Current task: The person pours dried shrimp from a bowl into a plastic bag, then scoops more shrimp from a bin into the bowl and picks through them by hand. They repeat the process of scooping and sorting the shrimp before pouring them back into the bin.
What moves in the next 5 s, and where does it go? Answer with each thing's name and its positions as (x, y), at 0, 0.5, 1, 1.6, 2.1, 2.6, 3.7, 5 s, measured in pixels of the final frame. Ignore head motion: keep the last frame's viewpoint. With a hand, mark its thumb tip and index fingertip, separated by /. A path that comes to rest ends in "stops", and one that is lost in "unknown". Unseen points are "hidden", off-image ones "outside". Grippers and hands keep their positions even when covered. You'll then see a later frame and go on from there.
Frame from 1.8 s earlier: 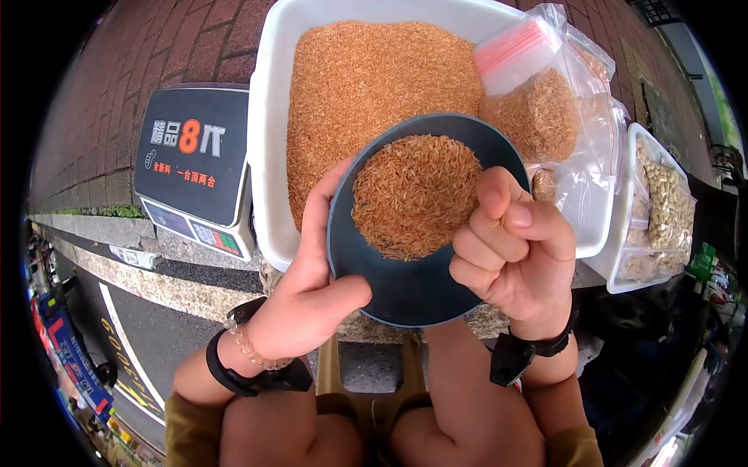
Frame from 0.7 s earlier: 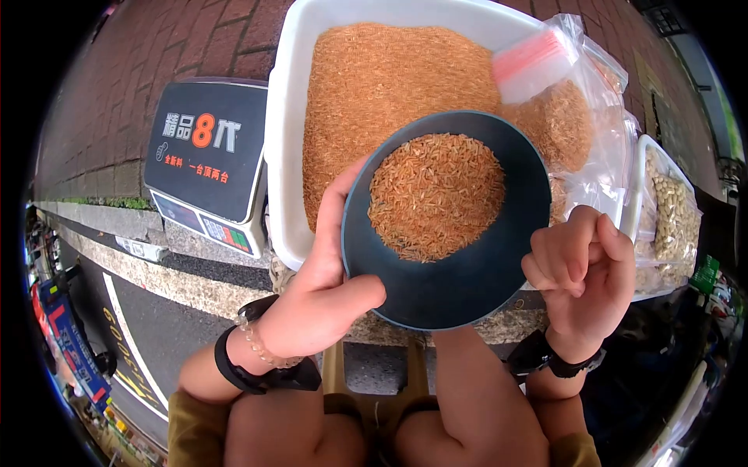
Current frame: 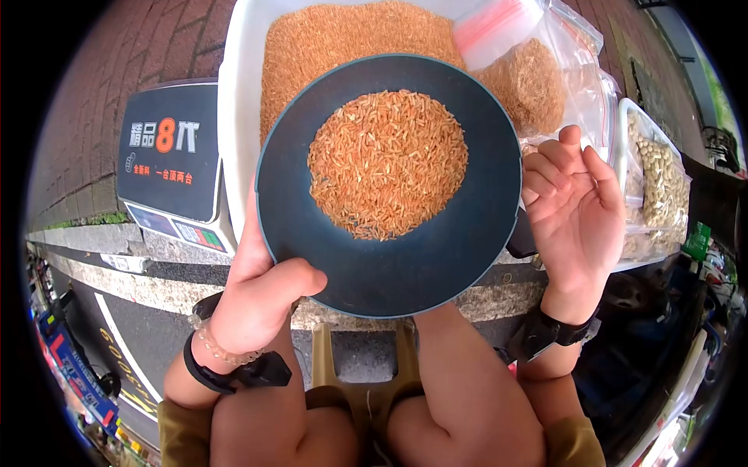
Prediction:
dark teal bowl: (388, 184) (386, 184) (384, 186) (383, 192) (384, 193) (384, 192) (387, 185) (362, 143)
left hand: (312, 275)/(287, 159) (311, 274)/(287, 160) (325, 267)/(305, 159) (331, 273)/(300, 150) (333, 271)/(308, 151) (332, 270)/(310, 153) (317, 276)/(294, 148) (315, 234)/(293, 150)
right hand: (594, 146)/(573, 126) (583, 152)/(553, 124) (474, 175)/(472, 160) (452, 171)/(455, 161) (453, 172)/(456, 167) (458, 175)/(461, 168) (556, 154)/(542, 174) (452, 175)/(475, 113)

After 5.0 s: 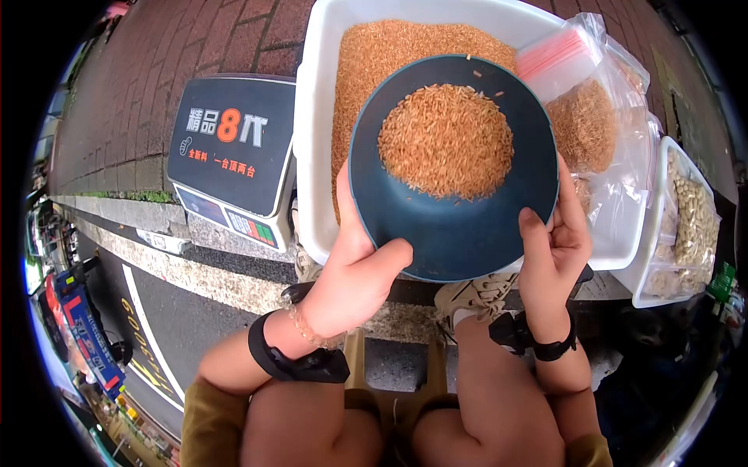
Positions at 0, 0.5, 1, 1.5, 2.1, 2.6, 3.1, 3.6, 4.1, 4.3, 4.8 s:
dark teal bowl: (453, 168) (457, 171) (457, 173) (461, 175) (477, 204) (469, 204) (472, 204) (471, 203) (471, 205) (464, 197) (472, 194)
left hand: (399, 244)/(386, 163) (396, 259)/(389, 172) (400, 273)/(358, 148) (402, 266)/(392, 184) (426, 277)/(396, 165) (416, 278)/(388, 167) (427, 277)/(409, 178) (428, 277)/(413, 183) (428, 277)/(413, 183) (417, 276)/(402, 180) (411, 278)/(395, 179)
right hand: (527, 207)/(549, 154) (538, 213)/(563, 156) (539, 215)/(549, 160) (549, 212)/(560, 160) (466, 230)/(463, 219) (468, 235)/(471, 225) (486, 220)/(484, 206) (480, 233)/(476, 220) (476, 243)/(468, 235) (556, 217)/(543, 206) (576, 204)/(569, 190)

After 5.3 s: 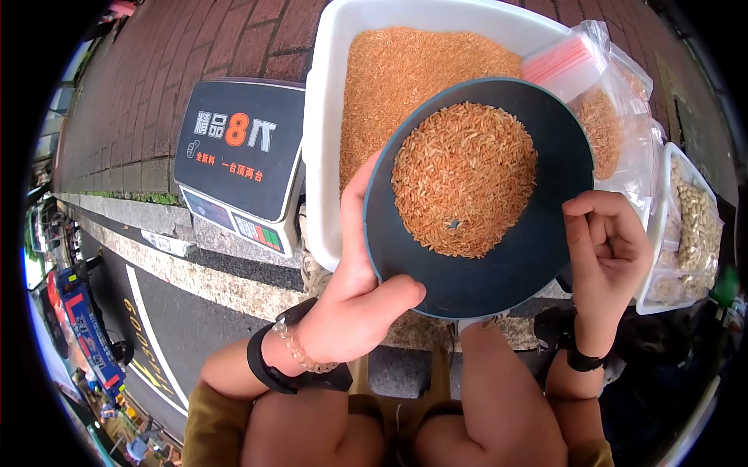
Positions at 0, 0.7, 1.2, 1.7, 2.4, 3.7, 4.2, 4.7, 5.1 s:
dark teal bowl: (478, 198) (486, 208) (478, 198) (476, 193) (492, 212) (448, 177) (446, 179) (462, 177) (462, 177)
left hand: (406, 290)/(383, 172) (419, 299)/(397, 180) (410, 284)/(414, 209) (412, 283)/(410, 205) (422, 289)/(395, 181) (409, 238)/(377, 157) (401, 241)/(382, 167) (402, 270)/(394, 184) (414, 287)/(370, 167)
right hand: (576, 211)/(572, 197) (551, 231)/(549, 197) (493, 287)/(485, 262) (496, 272)/(487, 261) (542, 175)/(544, 145) (496, 217)/(518, 168) (499, 223)/(522, 175) (528, 231)/(551, 178) (538, 227)/(552, 177)

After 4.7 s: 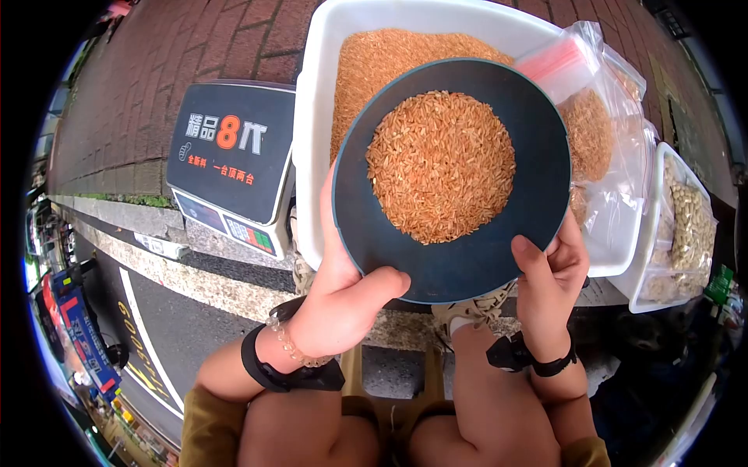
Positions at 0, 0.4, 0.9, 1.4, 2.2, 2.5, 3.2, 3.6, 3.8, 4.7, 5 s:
dark teal bowl: (451, 181) (451, 181) (451, 180) (457, 184) (428, 168) (439, 172) (452, 183) (457, 191) stops
left hand: (392, 274)/(383, 188) (403, 290)/(359, 171) (402, 289)/(384, 191) (404, 280)/(374, 186) (374, 261)/(371, 187) (381, 265)/(389, 196) (398, 269)/(394, 194) (402, 281)/(387, 187) stops
right hand: (517, 234)/(541, 180) (528, 230)/(543, 180) (528, 234)/(543, 180) (524, 234)/(542, 179) (637, 198)/(594, 157) (629, 200)/(590, 163) (626, 208)/(622, 208) (610, 201)/(603, 206) (605, 198)/(603, 206) (602, 197)/(597, 202) (605, 198)/(602, 195)

